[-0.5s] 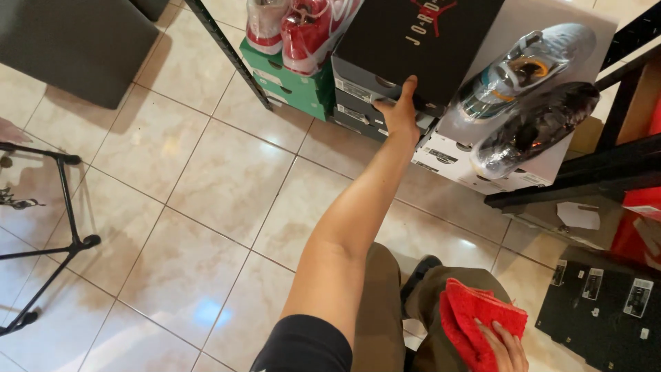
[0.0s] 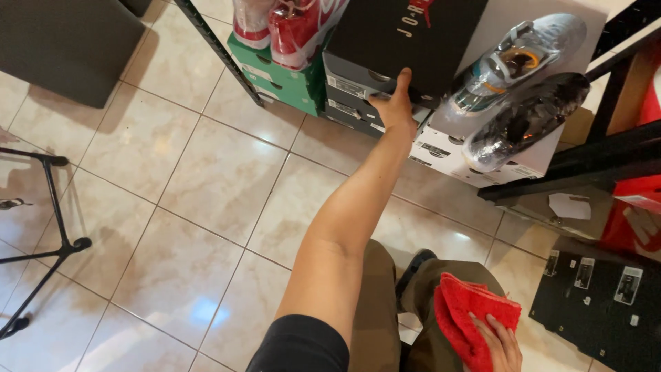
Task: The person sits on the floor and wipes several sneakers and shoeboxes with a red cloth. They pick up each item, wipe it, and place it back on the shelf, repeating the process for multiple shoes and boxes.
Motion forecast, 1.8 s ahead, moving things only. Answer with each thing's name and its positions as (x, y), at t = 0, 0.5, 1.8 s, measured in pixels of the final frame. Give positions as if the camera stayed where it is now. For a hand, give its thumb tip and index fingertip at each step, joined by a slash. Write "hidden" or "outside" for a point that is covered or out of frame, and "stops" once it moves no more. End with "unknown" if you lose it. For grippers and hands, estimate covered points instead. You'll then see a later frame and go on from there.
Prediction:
red cloth: (473, 316) (470, 317) outside
black plastic-wrapped sneaker: (527, 120) (527, 120) outside
left hand: (407, 71)/(376, 88) (498, 175)/(458, 130) outside
right hand: (468, 342)/(473, 320) (457, 358)/(471, 323) outside

